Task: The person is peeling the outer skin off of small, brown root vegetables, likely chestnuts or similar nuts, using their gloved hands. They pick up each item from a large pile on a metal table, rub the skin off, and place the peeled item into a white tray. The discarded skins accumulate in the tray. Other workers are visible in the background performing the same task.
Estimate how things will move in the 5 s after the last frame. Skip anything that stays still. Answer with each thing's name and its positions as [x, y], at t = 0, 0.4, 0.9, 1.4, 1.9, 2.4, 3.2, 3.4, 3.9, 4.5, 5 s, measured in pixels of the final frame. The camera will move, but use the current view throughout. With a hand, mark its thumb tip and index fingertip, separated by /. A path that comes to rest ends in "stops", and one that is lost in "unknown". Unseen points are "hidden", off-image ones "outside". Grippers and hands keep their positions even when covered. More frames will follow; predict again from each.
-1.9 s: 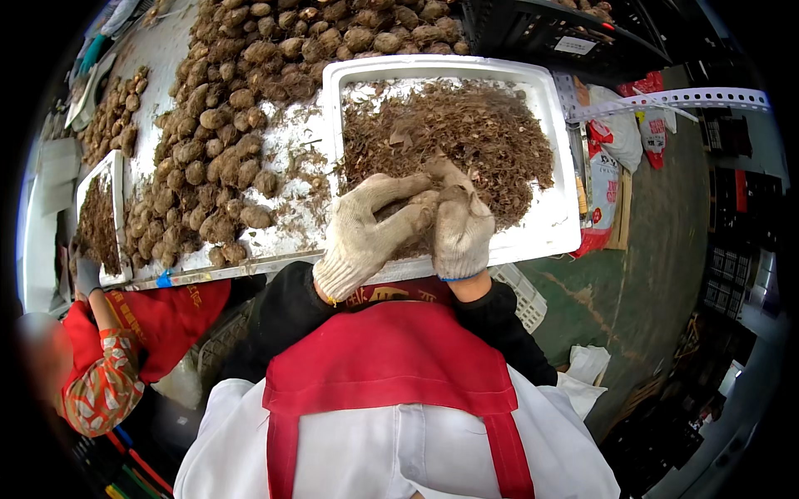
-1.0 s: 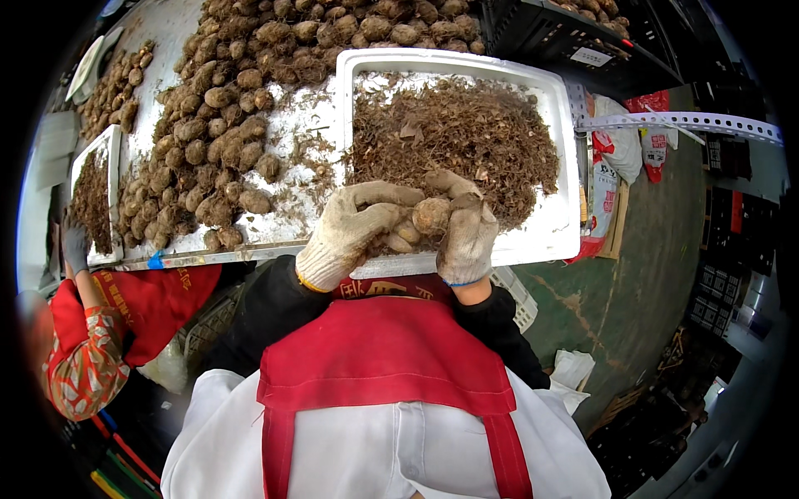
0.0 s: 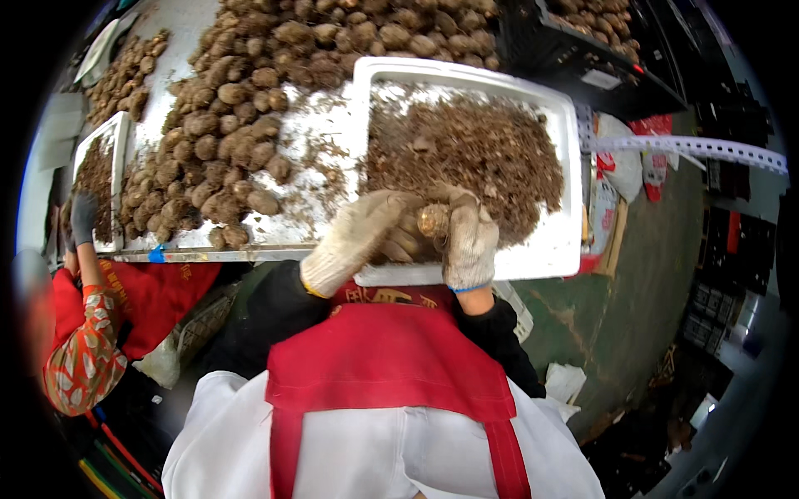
small brown taro root: [432, 221] [252, 64] hidden hidden hidden hidden hidden hidden hidden hidden hidden
small brown taro root: hidden hidden [369, 35] [410, 75] [400, 184] [413, 197] [409, 203] [398, 182] [407, 195] [408, 199] [409, 207]
left hand: [405, 207]/[419, 206] [234, 65]/[255, 62] [379, 31]/[375, 18] [408, 61]/[423, 54] [390, 175]/[398, 182] [401, 181]/[408, 171] [392, 179]/[397, 176] [381, 151]/[406, 160] [377, 168]/[400, 175] [394, 176]/[401, 176] [396, 172]/[417, 195]
right hand: [453, 203]/[440, 192] [481, 202]/[489, 180] [446, 228]/[453, 207] [451, 211]/[462, 182] [412, 208]/[413, 180] [424, 204]/[429, 199] [430, 214]/[433, 204] [406, 238]/[407, 228] [415, 205]/[428, 197] [416, 208]/[424, 189] [449, 197]/[449, 187]

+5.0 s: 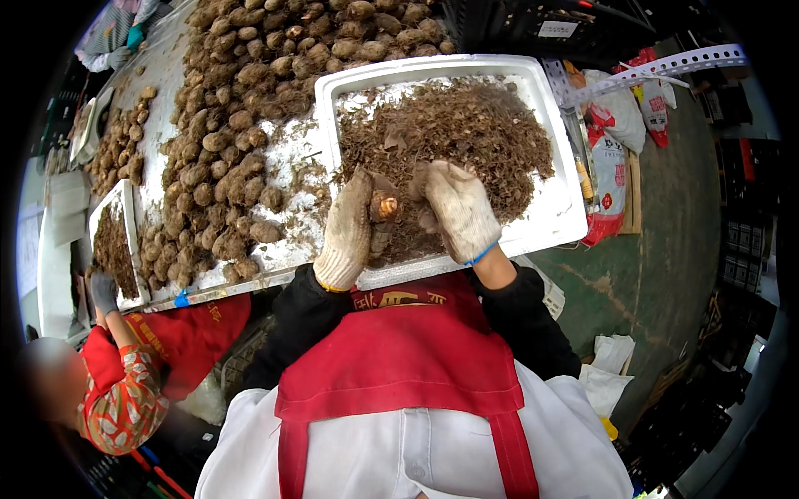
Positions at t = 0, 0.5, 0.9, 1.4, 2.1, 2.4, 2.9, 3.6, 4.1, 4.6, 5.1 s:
small brown taro root: [382, 206] [388, 203] [392, 201] [398, 198] [439, 201] [431, 204] [429, 215] [417, 226] [317, 180] hidden hidden
left hand: [360, 176]/[388, 192] [389, 196]/[385, 178] [376, 196]/[394, 214] [386, 174]/[410, 198] [404, 194]/[417, 185] [410, 208]/[413, 193] [409, 216]/[416, 205] [389, 222]/[400, 214] [303, 173]/[323, 176] [273, 68]/[276, 67] [351, 65]/[333, 53]
right hand: [414, 186]/[414, 176] [384, 192]/[386, 178] [385, 202]/[373, 165] [424, 189]/[418, 169] [462, 159]/[414, 151] [448, 172]/[422, 149] [451, 174]/[402, 172] [440, 194]/[391, 200] [415, 194]/[417, 165] [412, 223]/[412, 201] [419, 234]/[420, 211]

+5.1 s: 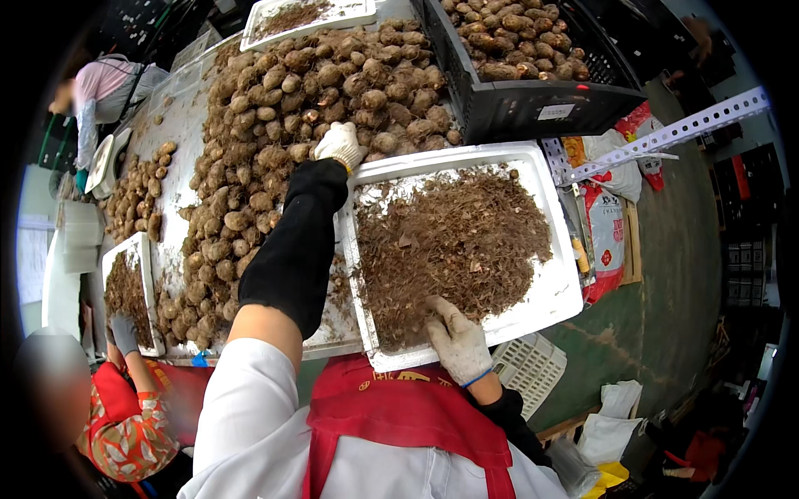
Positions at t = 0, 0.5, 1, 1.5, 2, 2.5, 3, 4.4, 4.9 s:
small brown taro root: hidden [387, 236] [403, 300] [406, 312] [405, 314] [403, 308] [402, 303] hidden [448, 345]
left hand: [365, 149]/[348, 135] [389, 250]/[380, 217] [404, 312]/[404, 278] [409, 329]/[398, 285] [408, 323]/[397, 285] [383, 293]/[404, 288] [377, 276]/[398, 275] [426, 272]/[427, 250] [456, 308]/[492, 316]
right hand: [430, 323]/[431, 301] [440, 283]/[448, 252] [429, 282]/[426, 272] [435, 299]/[430, 292] [446, 306]/[444, 294] [382, 325]/[375, 280] [427, 255]/[392, 247] [421, 300]/[433, 266] [436, 371]/[436, 355]

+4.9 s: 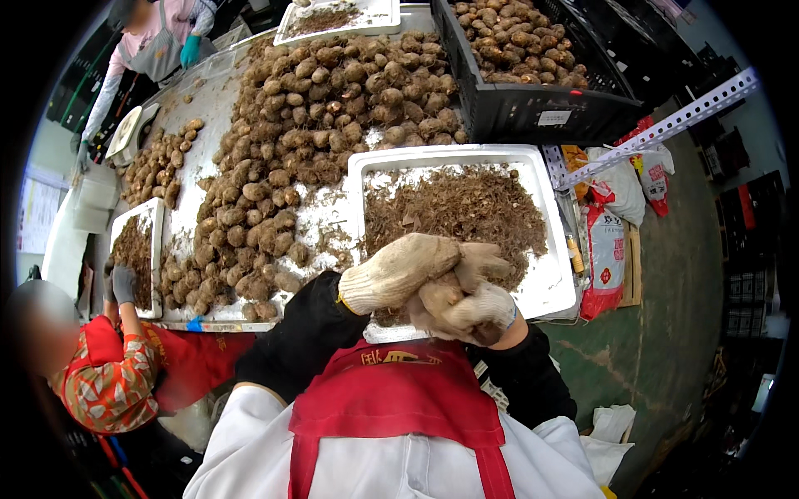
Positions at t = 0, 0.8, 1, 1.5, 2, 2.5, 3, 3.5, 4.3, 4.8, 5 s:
small brown taro root: [439, 294] [432, 260] [426, 263] [439, 286] [439, 292] [437, 299] [444, 308] [442, 292] [425, 292] [418, 282] [424, 293]
left hand: [448, 247]/[483, 277] [427, 251]/[432, 238] [421, 243]/[425, 241] [431, 259]/[427, 267] [426, 270]/[428, 272] [424, 275]/[429, 274] [414, 291]/[412, 287] [420, 274]/[421, 278] [414, 267]/[433, 272] [395, 267]/[426, 271] [401, 270]/[429, 276]
right hand: [427, 323]/[427, 307] [431, 276]/[447, 244] [432, 277]/[443, 246] [449, 280]/[444, 258] [438, 293]/[442, 266] [441, 298]/[443, 271] [438, 308]/[443, 281] [436, 302]/[446, 271] [436, 285]/[433, 267] [433, 287]/[437, 267] [456, 271]/[450, 267]

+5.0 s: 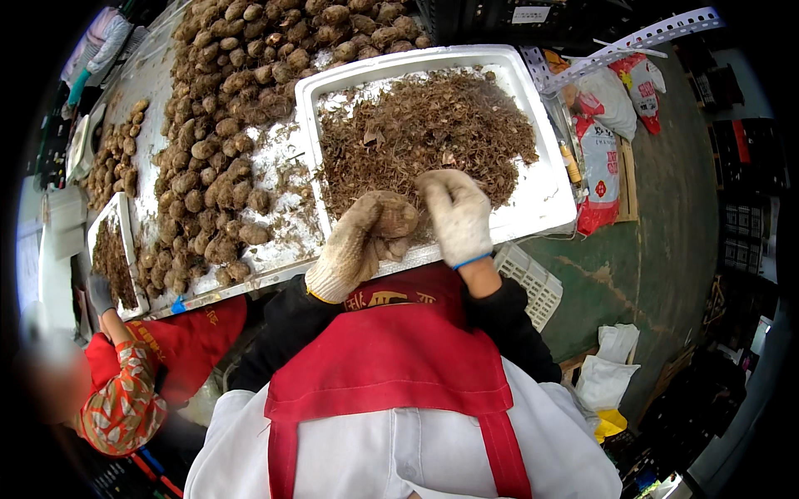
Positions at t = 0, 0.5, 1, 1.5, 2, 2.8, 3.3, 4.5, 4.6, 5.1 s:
small brown taro root: [395, 218] [381, 210] [380, 217] [377, 203] [360, 211] hidden hidden hidden hidden hidden
small brown taro root: hidden hidden hidden hidden hidden hidden hidden [380, 177] [381, 176] [397, 192]
left hand: [362, 195]/[399, 197] [371, 200]/[382, 185] [373, 214]/[371, 187] [352, 192]/[374, 182] [335, 188]/[372, 196] [202, 71]/[216, 73] [349, 71]/[326, 72] [373, 177]/[377, 147] [372, 173]/[381, 147] [361, 153]/[393, 166]
right hand: [430, 187]/[424, 183] [406, 212]/[400, 190] [416, 206]/[402, 190] [398, 209]/[393, 182] [394, 201]/[388, 189] [420, 224]/[413, 217] [421, 233]/[414, 224] [395, 200]/[397, 153] [395, 200]/[399, 154] [399, 214]/[412, 179]

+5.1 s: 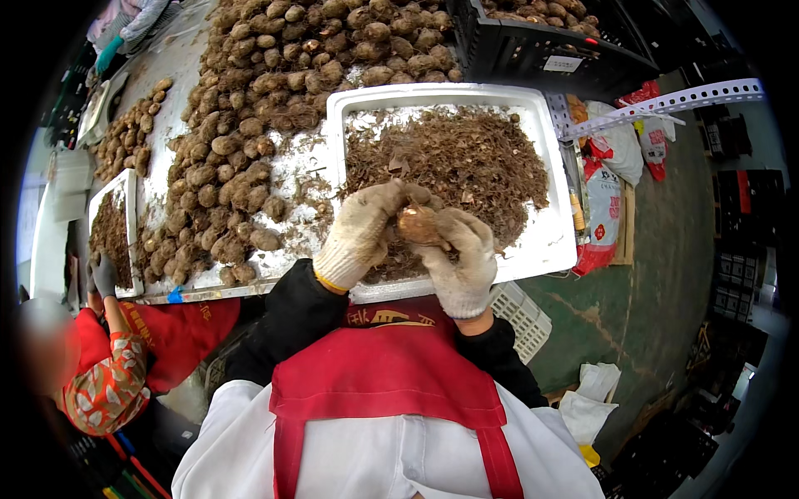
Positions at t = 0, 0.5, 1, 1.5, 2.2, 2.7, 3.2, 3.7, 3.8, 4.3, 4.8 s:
small brown taro root: [421, 226] [429, 239] [422, 226] [405, 246] [398, 230] [405, 239] [402, 241] [409, 253] [407, 254] [405, 255] [399, 226]
left hand: [393, 185]/[419, 200] [409, 216]/[406, 223] [395, 193]/[430, 201] [388, 196]/[415, 223] [374, 196]/[402, 218] [383, 198]/[405, 224] [378, 203]/[403, 221] [392, 212]/[410, 233] [389, 209]/[407, 229] [396, 220]/[405, 224] [376, 191]/[407, 216]
right hand: [417, 246]/[437, 216] [427, 256]/[442, 218] [409, 247]/[434, 207] [418, 224]/[411, 216] [418, 246]/[421, 232] [418, 240]/[416, 226] [423, 249]/[419, 231] [433, 248]/[429, 231] [424, 250]/[419, 235] [423, 244]/[418, 233] [405, 241]/[424, 225]

